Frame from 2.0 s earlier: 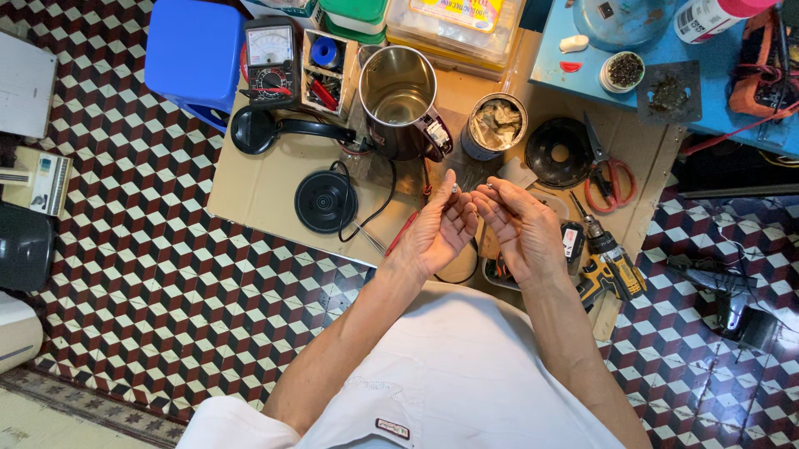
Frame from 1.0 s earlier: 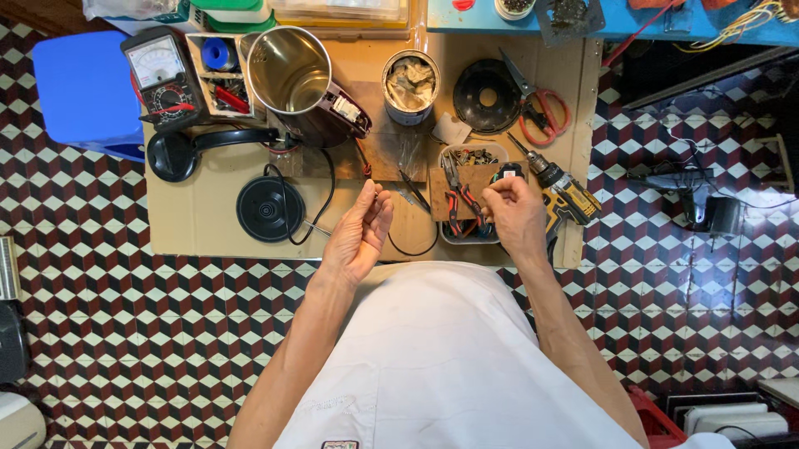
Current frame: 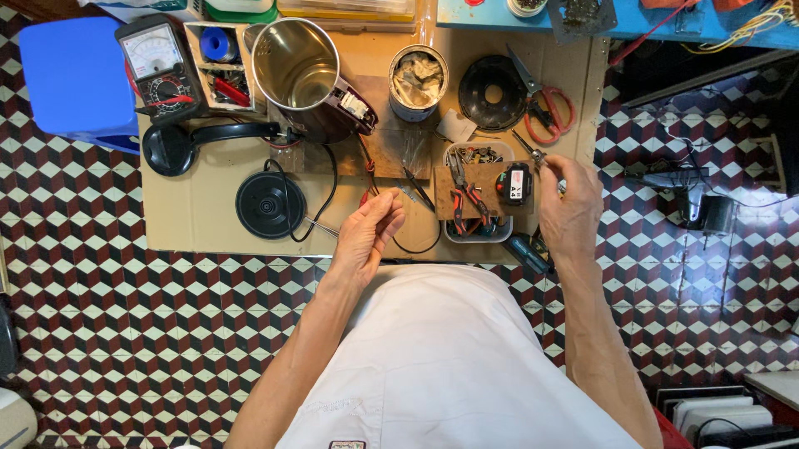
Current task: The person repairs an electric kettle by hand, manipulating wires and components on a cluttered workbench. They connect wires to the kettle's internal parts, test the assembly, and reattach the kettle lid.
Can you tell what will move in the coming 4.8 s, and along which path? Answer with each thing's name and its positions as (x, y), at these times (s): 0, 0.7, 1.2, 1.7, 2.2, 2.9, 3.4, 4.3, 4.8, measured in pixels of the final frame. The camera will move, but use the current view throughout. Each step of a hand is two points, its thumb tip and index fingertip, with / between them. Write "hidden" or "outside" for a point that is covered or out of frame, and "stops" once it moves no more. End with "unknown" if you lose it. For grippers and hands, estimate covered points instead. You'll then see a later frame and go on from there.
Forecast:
left hand: (382, 198)/(393, 195) (411, 210)/(421, 211) (426, 210)/(434, 207) (427, 202)/(437, 205) (435, 188)/(441, 204) (453, 200)/(448, 219) (420, 195)/(432, 194) (415, 193)/(415, 206) (415, 194)/(422, 200)
right hand: (546, 171)/(549, 160) (501, 228)/(503, 220) (472, 230)/(469, 225) (459, 237)/(457, 234) (447, 220)/(452, 210) (457, 214)/(462, 210) (477, 203)/(483, 200) (465, 202)/(472, 199) (477, 198)/(480, 199)

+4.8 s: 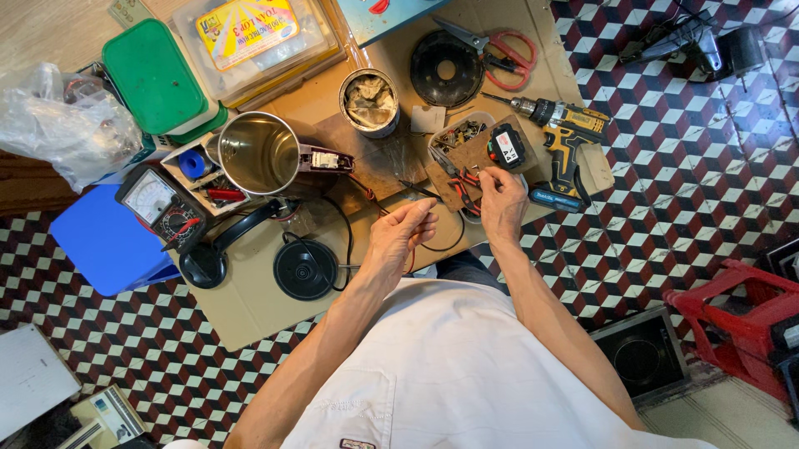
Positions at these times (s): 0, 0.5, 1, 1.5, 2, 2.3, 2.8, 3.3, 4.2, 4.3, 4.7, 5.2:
purple steel electric kettle body: (276, 158) (276, 158) (276, 158) (276, 158) (276, 158) (276, 157) (272, 155) (278, 154) (96, 262) (61, 327) (147, 397) (140, 363)
left hand: (422, 206)/(432, 206) (430, 206)/(435, 197) (433, 197)/(444, 205) (405, 207)/(422, 215) (350, 187)/(334, 177) (343, 162)/(340, 157) (337, 159)/(337, 157) (347, 159)/(344, 155) (0, 341)/(25, 310) outside/(4, 393) outside/(116, 430) (96, 400)/(140, 377)
right hand: (483, 175)/(486, 173) (494, 205)/(493, 200) (469, 213)/(467, 200) (418, 218)/(420, 210) (458, 188)/(460, 182) (483, 179)/(485, 174) (481, 175)/(485, 170) (504, 171)/(503, 166) (411, 183)/(409, 174) (390, 193)/(389, 184) (348, 245)/(350, 240) (290, 278)/(296, 271)

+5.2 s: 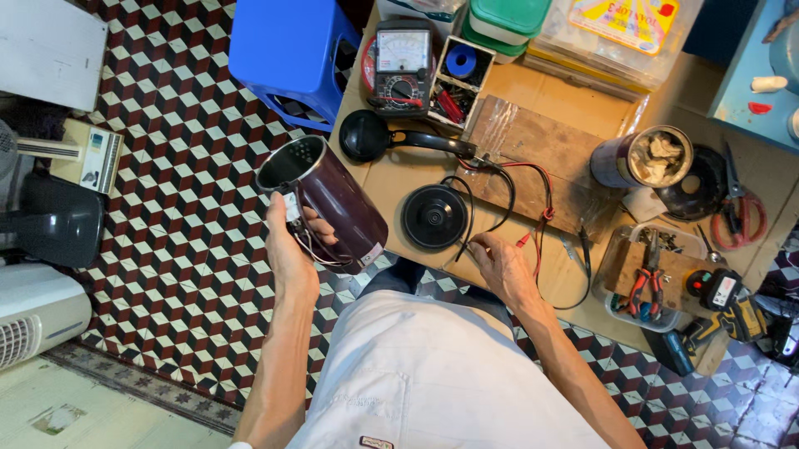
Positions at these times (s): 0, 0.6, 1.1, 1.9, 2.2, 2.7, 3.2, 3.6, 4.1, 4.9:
purple steel electric kettle body: (325, 202) (299, 223) (354, 163) (651, 111) (639, 111) (615, 129) (622, 134) (647, 137) (648, 140) (645, 148)
black kettle lid with handle: (387, 137) (396, 125) (495, 159) (736, 279) (739, 267) (756, 267) (756, 247) (749, 230) (762, 221) (768, 216)
left hand: (271, 199)/(310, 212) (255, 225)/(289, 235) (330, 170)/(352, 181) (644, 182)/(636, 161) (643, 184)/(628, 163) (636, 178)/(598, 180) (635, 175)/(598, 195) (645, 191)/(623, 198) (648, 190)/(618, 207) (650, 191)/(615, 207)
right hand: (473, 246)/(472, 242) (432, 148)/(428, 120) (515, 222)/(544, 197) (726, 346)/(748, 337) (735, 334)/(752, 324) (750, 327)/(769, 320) (748, 318)/(767, 311) (731, 299)/(756, 293) (735, 298)/(767, 289) (736, 295)/(769, 286)

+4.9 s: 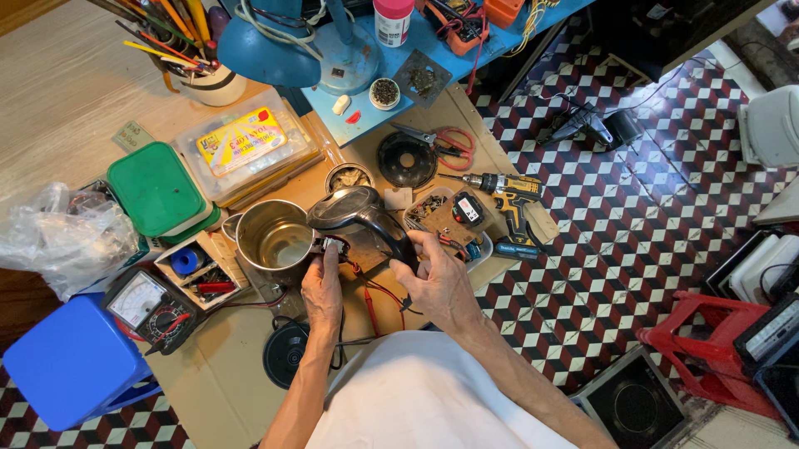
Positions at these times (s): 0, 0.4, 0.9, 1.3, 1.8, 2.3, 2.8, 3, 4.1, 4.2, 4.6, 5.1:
black kettle lid with handle: (360, 215) (361, 212) (351, 207) (336, 216) (307, 284) (290, 314) (288, 319) (295, 324) (258, 275) (258, 274) (254, 279) (239, 332)
left hand: (330, 247)/(342, 262) (331, 249)/(344, 260) (333, 258)/(337, 259) (336, 252)/(341, 250) (336, 302)/(333, 285) (292, 328)/(306, 313) (288, 335)/(305, 326) (293, 335)/(304, 329) (275, 289)/(261, 282) (274, 288)/(261, 281) (270, 293)/(259, 285) (246, 337)/(245, 334)
right hand: (396, 266)/(408, 238) (397, 265)/(410, 237) (392, 257)/(403, 229) (382, 267)/(392, 241) (370, 310)/(364, 275) (373, 345)/(363, 305) (361, 364)/(359, 330) (360, 365)/(358, 329) (336, 307)/(333, 276) (336, 303)/(332, 274) (333, 305)/(328, 277) (353, 305)/(349, 275)

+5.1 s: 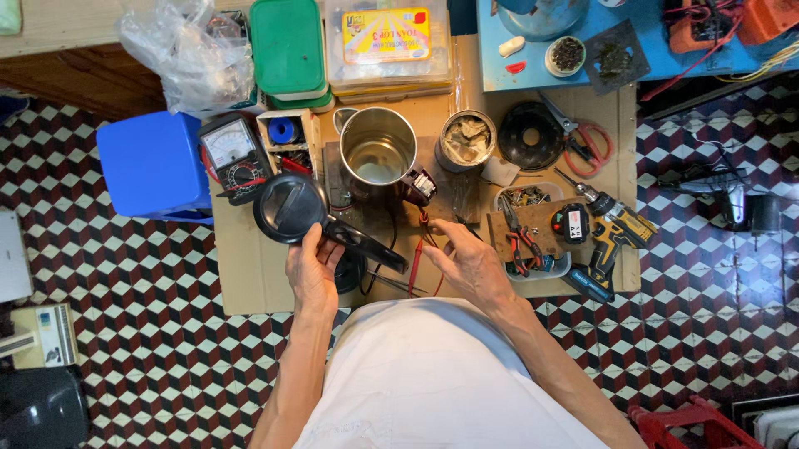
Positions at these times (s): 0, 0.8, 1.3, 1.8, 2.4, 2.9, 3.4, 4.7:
purple steel electric kettle body: (380, 155) (380, 155) (365, 153) (368, 150) (374, 152) (376, 152) (376, 154) (360, 140)
small white plastic switch cover: (512, 46) (495, 47) (476, 53) (417, 178) (415, 180) (413, 179) (412, 181) (394, 164)
left hand: (317, 227)/(316, 223) (339, 235)/(331, 220) (421, 197)/(410, 194) (424, 194)/(416, 184) (428, 196)/(420, 189) (428, 199)/(422, 189) (427, 200)/(423, 191) (419, 188)/(408, 175)
right hand: (429, 252)/(438, 222) (503, 54)/(502, 47) (482, 60)/(493, 60) (426, 188)/(432, 177) (428, 189)/(433, 178) (428, 190)/(433, 179) (427, 193)/(434, 180) (411, 177)/(415, 164)

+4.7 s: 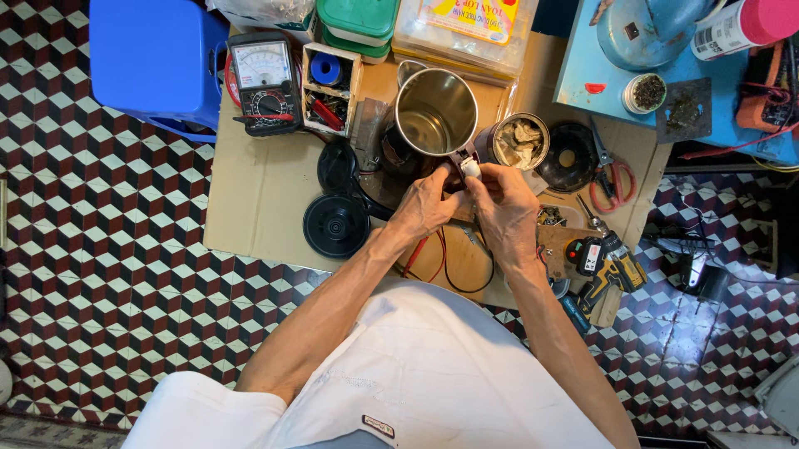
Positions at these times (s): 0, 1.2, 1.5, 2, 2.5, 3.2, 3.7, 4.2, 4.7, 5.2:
purple steel electric kettle body: (429, 122) (417, 97) (410, 105) (404, 100) (386, 106) (372, 112) (360, 121) (357, 121) (364, 123) (399, 116)
small white plastic switch cover: (471, 168) (442, 138) (436, 152) (426, 140) (367, 112) (316, 101) (279, 105) (275, 106) (296, 106) (416, 149)
left hand: (466, 191)/(457, 171) (450, 163)/(442, 151) (448, 169)/(440, 156) (433, 148)/(434, 150) (357, 102)/(382, 117) (301, 88)/(330, 100) (266, 93)/(294, 101) (261, 96)/(291, 104) (285, 98)/(311, 105) (419, 149)/(427, 164)
right hand: (470, 180)/(479, 168) (443, 151)/(442, 138) (445, 149)/(440, 148) (462, 133)/(440, 141) (392, 183)/(400, 135) (355, 169)/(353, 125) (325, 169)/(319, 131) (320, 170)/(313, 131) (331, 177)/(331, 132) (420, 209)/(436, 166)

